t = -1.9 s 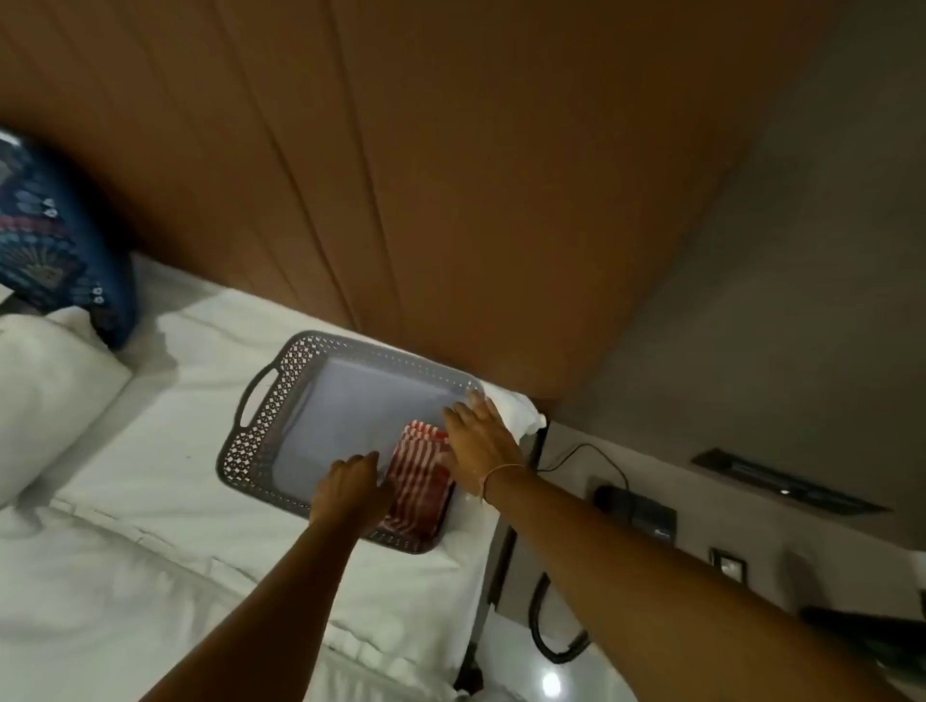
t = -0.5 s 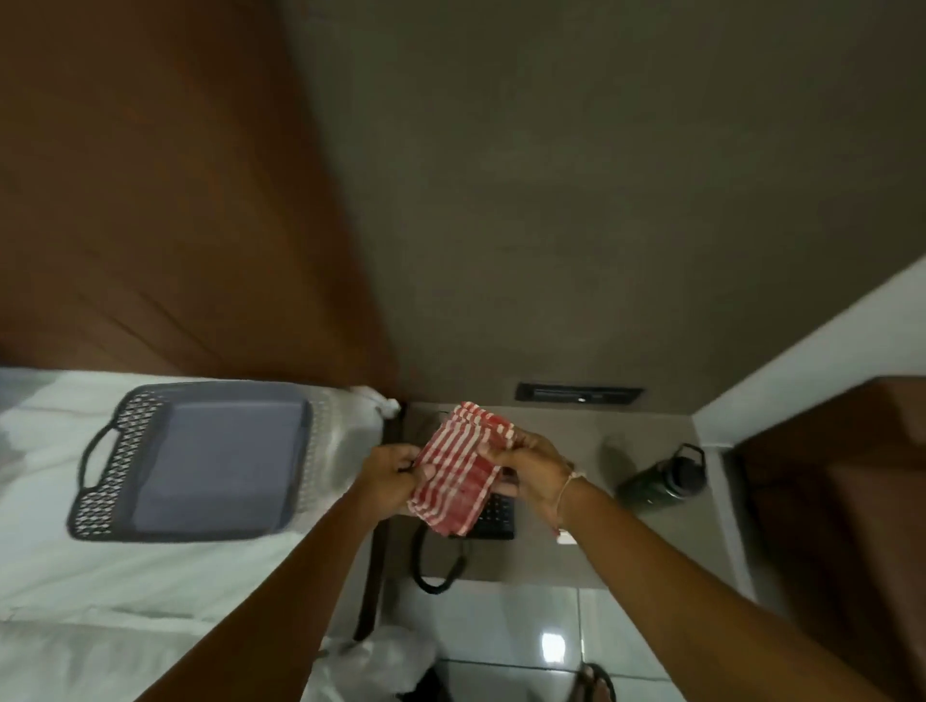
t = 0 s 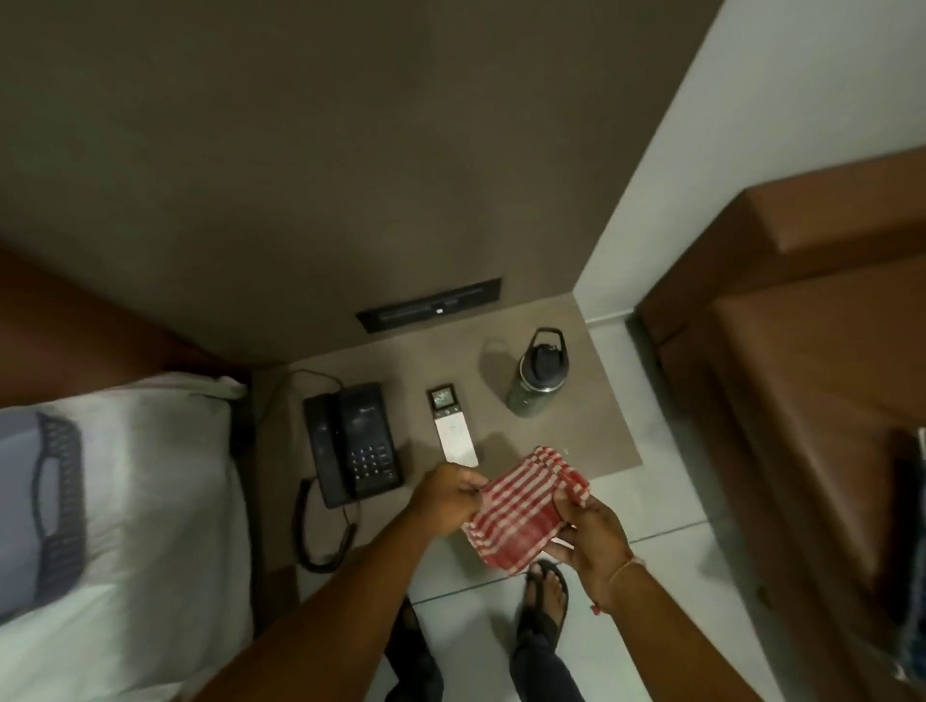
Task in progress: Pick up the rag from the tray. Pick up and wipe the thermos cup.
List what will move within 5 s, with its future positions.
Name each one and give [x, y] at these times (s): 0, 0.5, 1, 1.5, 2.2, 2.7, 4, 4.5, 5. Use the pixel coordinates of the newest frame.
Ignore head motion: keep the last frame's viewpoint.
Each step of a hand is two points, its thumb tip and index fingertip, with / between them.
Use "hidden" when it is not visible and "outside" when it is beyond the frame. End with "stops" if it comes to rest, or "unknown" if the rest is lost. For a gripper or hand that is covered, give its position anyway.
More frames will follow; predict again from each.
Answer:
red and white checked rag: [522, 510] [558, 512] [648, 487] [905, 279] outside [721, 581] hidden [643, 93] hidden
green thermos with black lid: [537, 378] [537, 378] [540, 398] [629, 412] [632, 366] [582, 314] [567, 298] [512, 410] [463, 236]
left hand: [483, 509]/[483, 494] [555, 409]/[514, 336] [565, 366]/[556, 335] [806, 179]/[692, 226] unknown
right hand: [553, 490]/[544, 490] [591, 500]/[581, 495] [685, 472]/[681, 466] [853, 344]/outside unknown

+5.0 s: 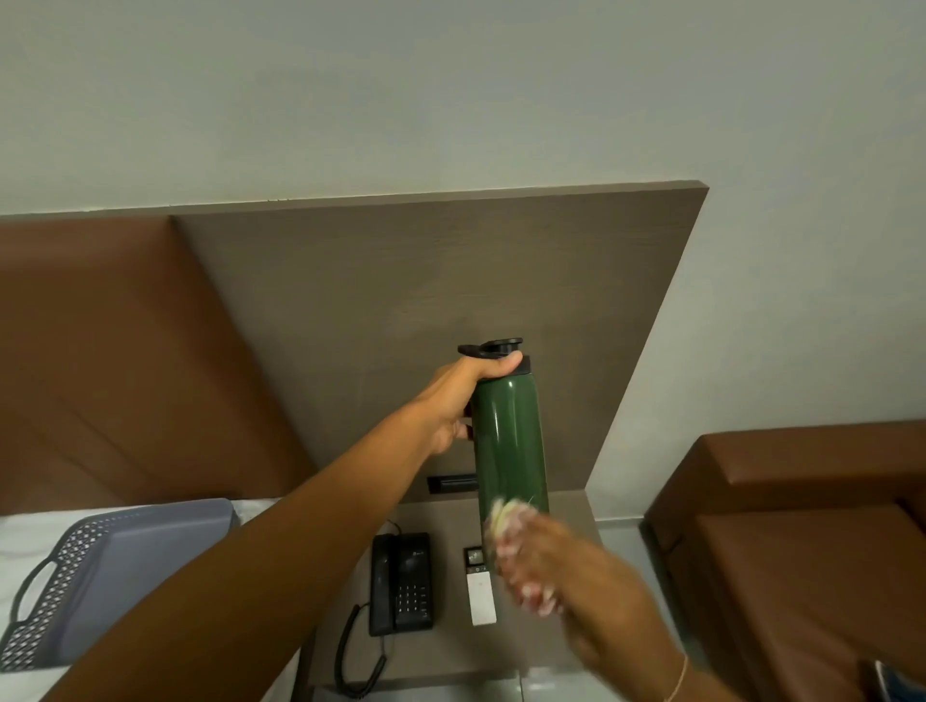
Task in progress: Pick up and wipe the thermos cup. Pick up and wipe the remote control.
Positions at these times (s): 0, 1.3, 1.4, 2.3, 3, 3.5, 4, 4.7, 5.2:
red and white checked rag: [517, 553] [607, 626] [603, 628] [588, 622] [576, 630] [569, 555] [538, 394] [457, 567] [465, 417]
green thermos with black lid: [509, 456] [541, 522] [541, 526] [540, 549] stops
white remote control with display: [479, 586] [479, 586] [479, 586] [479, 586] [476, 581] [468, 504] [468, 465] [444, 457] [465, 486]
left hand: [526, 362]/[517, 377] [553, 514]/[535, 489] [553, 521]/[536, 496] [558, 572]/[534, 528] [491, 589]/[479, 579] [447, 476]/[485, 488] [439, 420]/[494, 433] [411, 417]/[471, 435] [449, 431]/[498, 441]
right hand: [536, 562]/[496, 552] [629, 593]/[629, 584] [627, 597]/[627, 590] [613, 604]/[611, 594] [599, 604]/[599, 597] [587, 525]/[589, 500] [540, 379]/[542, 331] [440, 613]/[389, 554] [472, 495]/[437, 444]

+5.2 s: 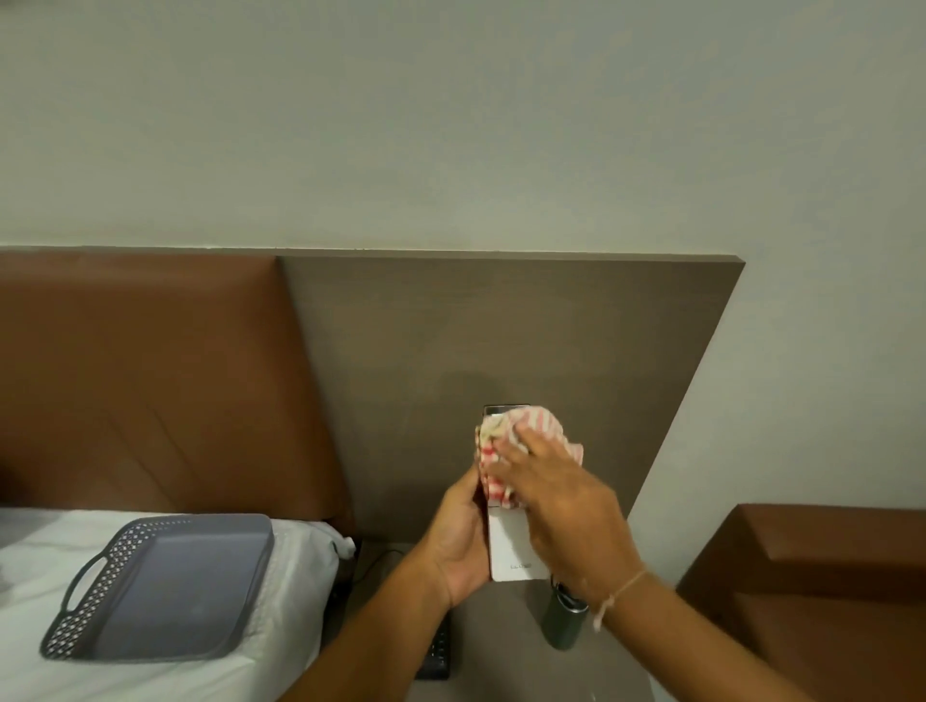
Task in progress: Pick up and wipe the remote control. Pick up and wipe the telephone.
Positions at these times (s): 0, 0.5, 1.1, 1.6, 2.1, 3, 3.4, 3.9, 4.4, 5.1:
red and white checked rag: [518, 446] [547, 524] [533, 447] [501, 430] [521, 549] [558, 641] [582, 670] [566, 664] [563, 674] [467, 646]
white remote control with display: [514, 510] [500, 484] [512, 502] [501, 493] [484, 479] [503, 499] [505, 595] [494, 632] [499, 634] [471, 609]
left hand: [500, 459]/[543, 473] [472, 447]/[524, 465] [491, 457]/[536, 473] [483, 448]/[527, 464] [458, 448]/[509, 467] [468, 470]/[514, 495] [492, 589]/[501, 597] [488, 625]/[488, 631] [489, 622]/[488, 629] [387, 605]/[382, 582]
right hand: [520, 519]/[493, 467] [549, 523]/[536, 464] [540, 541]/[519, 466] [510, 506]/[481, 446] [518, 583]/[487, 501] [543, 639]/[537, 588] [593, 656]/[592, 636] [588, 646]/[588, 635] [586, 655]/[587, 646] [476, 629]/[473, 610]

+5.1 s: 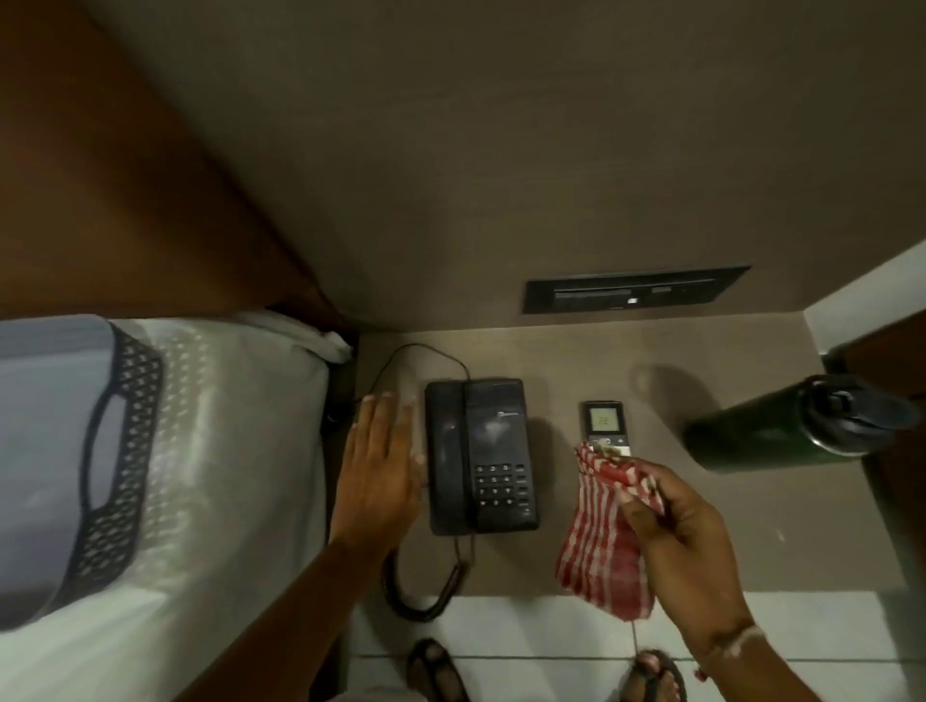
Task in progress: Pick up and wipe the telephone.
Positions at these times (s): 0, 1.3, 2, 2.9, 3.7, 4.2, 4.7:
red and white checked rag: [608, 536] [489, 542] [491, 538] [564, 413] [520, 392] [523, 519] [528, 460]
right hand: [619, 498]/[610, 465] [478, 576]/[452, 569] [486, 598]/[443, 570] [558, 452]/[518, 409] [500, 427]/[467, 381] [521, 561]/[479, 513] [507, 518]/[473, 469]

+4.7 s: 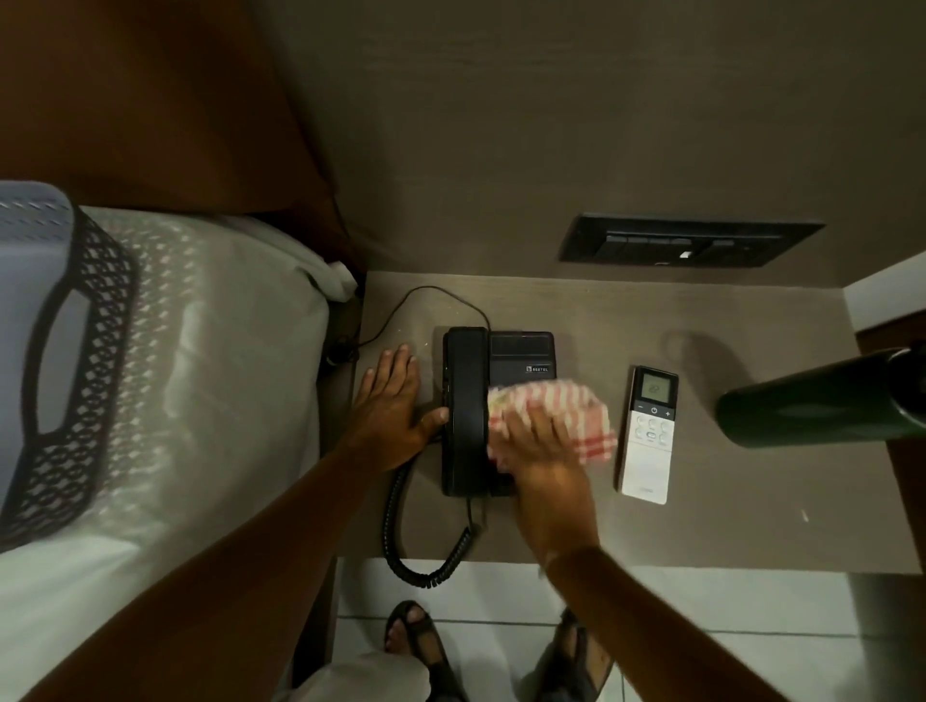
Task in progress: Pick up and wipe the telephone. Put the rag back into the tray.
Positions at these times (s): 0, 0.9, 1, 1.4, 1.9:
red and white checked rag: [557, 420] [430, 473] [334, 464] outside [17, 421]
left hand: [445, 409]/[413, 352] [402, 481]/[415, 446] [305, 481]/[325, 443] outside outside
right hand: [528, 481]/[495, 425] [441, 415]/[406, 386] [351, 384]/[306, 345] outside [35, 303]/[74, 286]

